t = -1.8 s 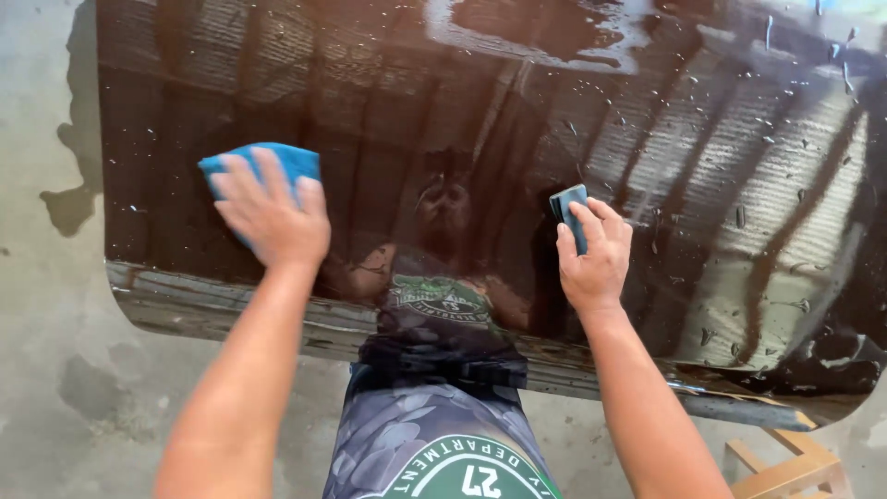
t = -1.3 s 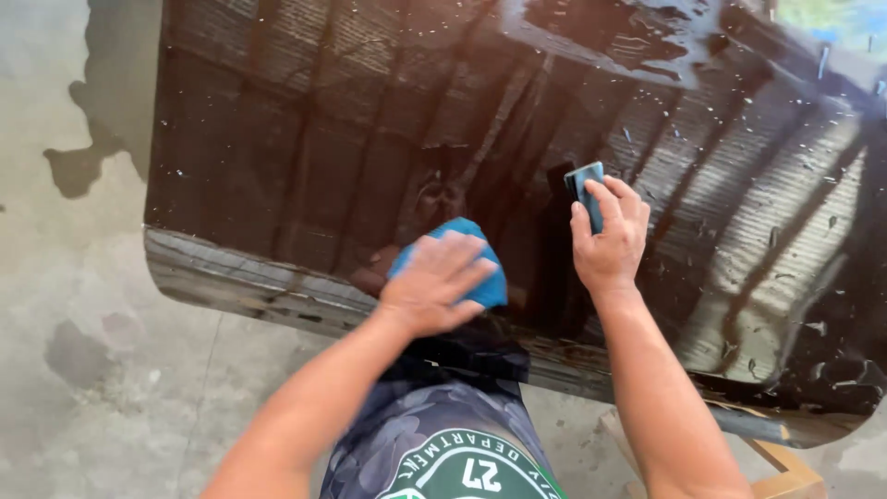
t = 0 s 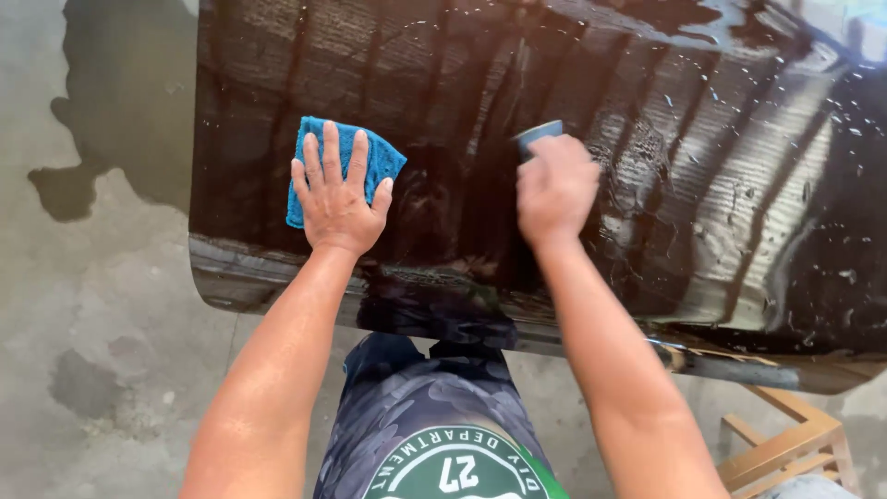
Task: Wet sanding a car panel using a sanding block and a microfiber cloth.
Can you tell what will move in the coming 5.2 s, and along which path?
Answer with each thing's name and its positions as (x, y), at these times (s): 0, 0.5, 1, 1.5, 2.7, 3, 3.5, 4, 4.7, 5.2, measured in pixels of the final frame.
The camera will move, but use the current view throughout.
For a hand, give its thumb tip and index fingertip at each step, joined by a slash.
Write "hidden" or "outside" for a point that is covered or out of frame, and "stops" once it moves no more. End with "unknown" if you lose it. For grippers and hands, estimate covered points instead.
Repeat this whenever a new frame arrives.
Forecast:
blue microfiber cloth: (340, 171) (312, 172) (289, 155) (306, 117) (309, 131) (309, 124) (312, 121) (316, 123) (317, 125) (313, 130)
gray sanding block with sandpaper: (543, 148) (557, 109) (493, 100) (493, 97) (529, 152) (400, 189) (406, 221) (425, 204) (405, 207) (490, 171)
left hand: (388, 181)/(358, 132) (359, 177)/(319, 133) (340, 165)/(298, 116) (359, 133)/(320, 75) (352, 140)/(324, 89) (356, 137)/(328, 84) (355, 130)/(328, 76) (358, 136)/(331, 83) stops
right hand: (532, 160)/(529, 148) (537, 134)/(535, 117) (488, 121)/(478, 107) (490, 120)/(480, 107) (512, 164)/(527, 143) (399, 215)/(392, 187) (414, 237)/(408, 213) (436, 219)/(435, 197) (409, 229)/(402, 211) (480, 190)/(489, 166)

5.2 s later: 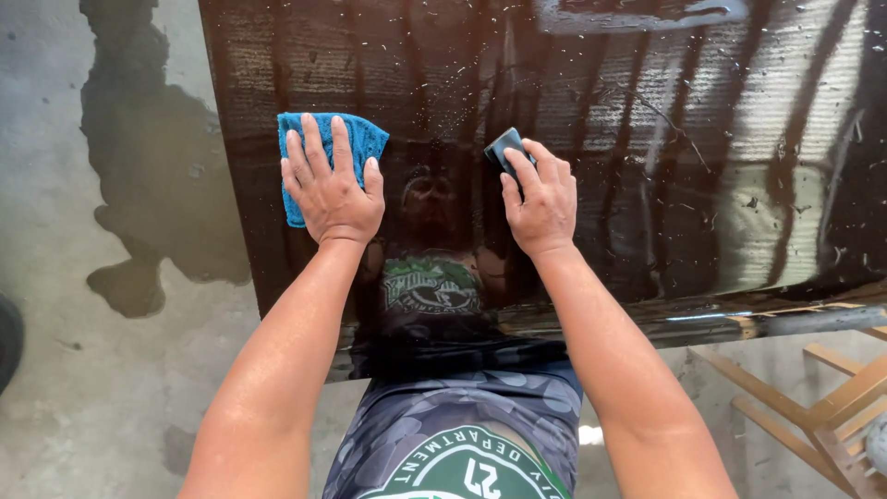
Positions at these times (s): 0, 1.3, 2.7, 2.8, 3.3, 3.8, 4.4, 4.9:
blue microfiber cloth: (327, 164) (326, 166) (320, 160) (318, 158) (319, 145) (410, 183) (436, 133) (479, 258)
gray sanding block with sandpaper: (511, 155) (567, 171) (449, 264) (443, 281) (463, 177) (615, 161) (520, 232) (590, 178)
left hand: (373, 162)/(334, 120) (372, 164)/(333, 119) (365, 161)/(327, 118) (363, 160)/(324, 116) (364, 155)/(327, 107) (454, 206)/(436, 151) (482, 147)/(457, 91) (508, 289)/(521, 245)
right hand: (506, 177)/(509, 151) (553, 184)/(563, 162) (459, 281)/(445, 268) (459, 288)/(442, 277) (469, 203)/(456, 185) (598, 170)/(615, 152) (520, 253)/(516, 242) (577, 195)/(585, 175)

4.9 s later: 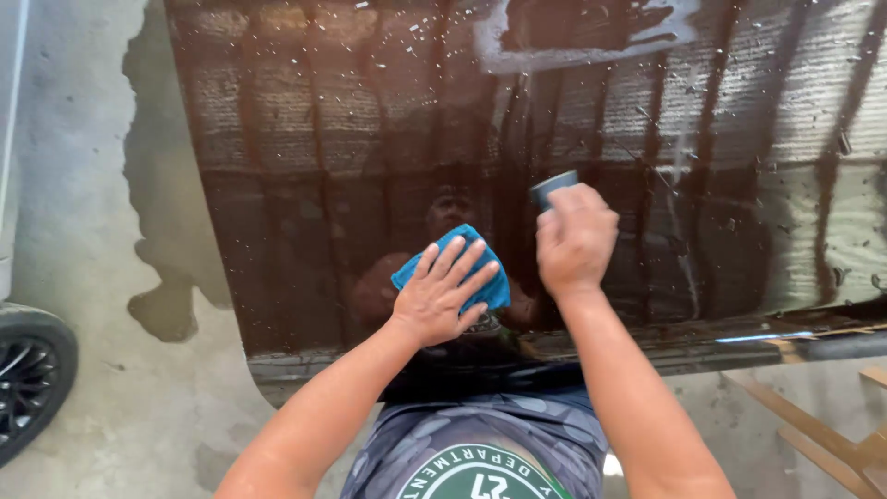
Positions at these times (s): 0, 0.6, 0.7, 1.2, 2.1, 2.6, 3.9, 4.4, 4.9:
blue microfiber cloth: (455, 274) (386, 173) (361, 155) (364, 154) (368, 157) (505, 189) (434, 241) (312, 248) (321, 232)
gray sanding block with sandpaper: (559, 197) (471, 213) (486, 190) (523, 117) (533, 155) (623, 241) (523, 223) (561, 226) (610, 230)
left hand: (483, 306)/(495, 263) (427, 196)/(413, 142) (407, 167)/(378, 117) (404, 160)/(369, 114) (409, 162)/(376, 113) (536, 232)/(552, 181) (468, 274)/(467, 225) (353, 254)/(323, 215) (365, 234)/(327, 197)
right hand: (548, 213)/(553, 194) (488, 220)/(482, 205) (488, 206)/(481, 197) (514, 137)/(512, 125) (525, 175)/(526, 161) (607, 247)/(623, 235) (518, 239)/(525, 223) (546, 239)/(552, 226) (593, 237)/(603, 226)

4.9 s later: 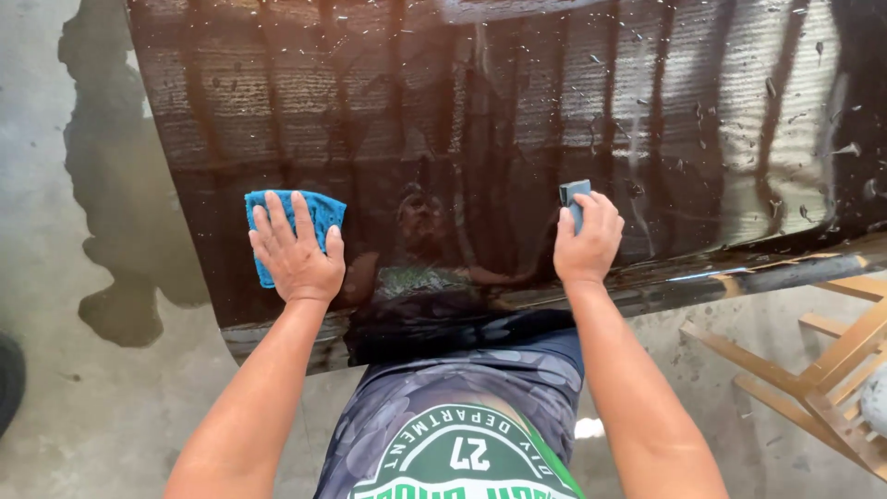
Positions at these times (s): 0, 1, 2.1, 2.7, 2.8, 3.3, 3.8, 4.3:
blue microfiber cloth: (292, 233) (338, 211) (341, 207) (380, 243) (407, 267) (460, 341) stops
gray sanding block with sandpaper: (577, 204) (440, 246) (429, 273) (521, 252) (516, 264) (558, 317) (565, 354) (565, 361)
left hand: (336, 231)/(294, 196) (376, 214)/(342, 174) (380, 210)/(348, 170) (417, 250)/(388, 210) (445, 279)/(425, 236) (570, 347)/(541, 297) (558, 359)/(558, 328) (559, 354)/(560, 338)
right hand: (561, 212)/(569, 201) (442, 266)/(439, 251) (438, 284)/(433, 276) (513, 267)/(530, 230) (508, 275)/(522, 246) (544, 312)/(545, 292) (574, 330)/(566, 322) (576, 338)/(568, 335)

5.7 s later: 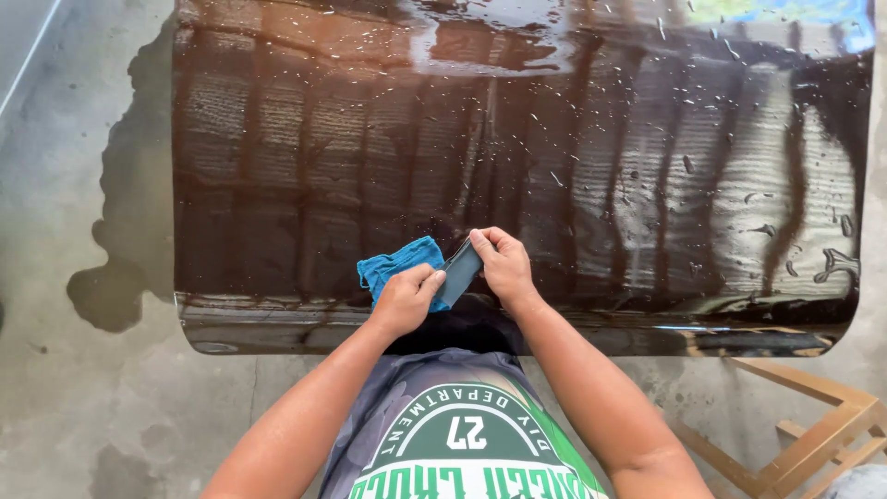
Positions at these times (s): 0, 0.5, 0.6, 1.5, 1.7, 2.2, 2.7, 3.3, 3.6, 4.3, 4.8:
blue microfiber cloth: (403, 273) (403, 273) (403, 273) (514, 86) (436, 89) (579, 148) (539, 128) (539, 143) (538, 137) (546, 124) (551, 125)
gray sanding block with sandpaper: (459, 270) (438, 258) (440, 259) (402, 246) (400, 241) (446, 188) (407, 161) (469, 204) (429, 154) (492, 213) (494, 212)
left hand: (441, 274)/(436, 281) (444, 272)/(437, 248) (441, 271)/(439, 247) (407, 264)/(400, 251) (407, 256)/(399, 243) (452, 206)/(449, 192) (424, 181)/(420, 176) (466, 223)/(465, 214) (440, 176)/(438, 164) (480, 218)/(483, 205) (481, 213)/(483, 208)
right hand: (473, 232)/(467, 243) (436, 234)/(432, 238) (437, 234)/(433, 239) (499, 155)/(526, 121) (413, 210)/(413, 174) (563, 207)/(594, 183) (536, 195)/(567, 173) (547, 194)/(578, 171) stops

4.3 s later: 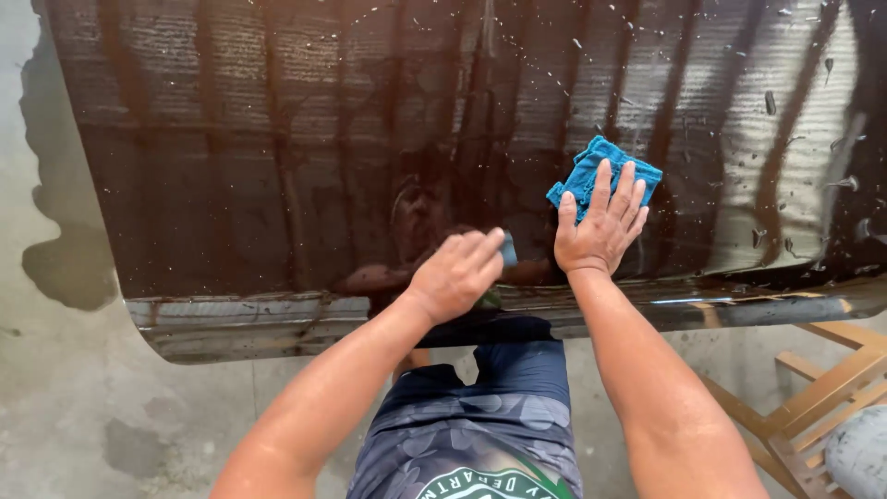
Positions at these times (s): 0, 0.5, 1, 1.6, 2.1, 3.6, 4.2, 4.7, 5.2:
blue microfiber cloth: (606, 183) (609, 184) (613, 172) (612, 169) (614, 172) (620, 168) (623, 164) (622, 164) (617, 168)
gray sanding block with sandpaper: (500, 251) (505, 254) (511, 251) (478, 164) (435, 172) (490, 123) (407, 84) (371, 117) (382, 167)
left hand: (485, 256)/(488, 241) (487, 255)/(489, 249) (499, 264)/(501, 250) (463, 179)/(460, 181) (429, 189)/(425, 191) (474, 143)/(476, 141) (417, 101)/(409, 92) (402, 149)/(400, 158) (387, 183)/(385, 187)
right hand: (568, 195)/(608, 162) (566, 194)/(608, 159) (569, 183)/(613, 149) (568, 183)/(614, 150) stops

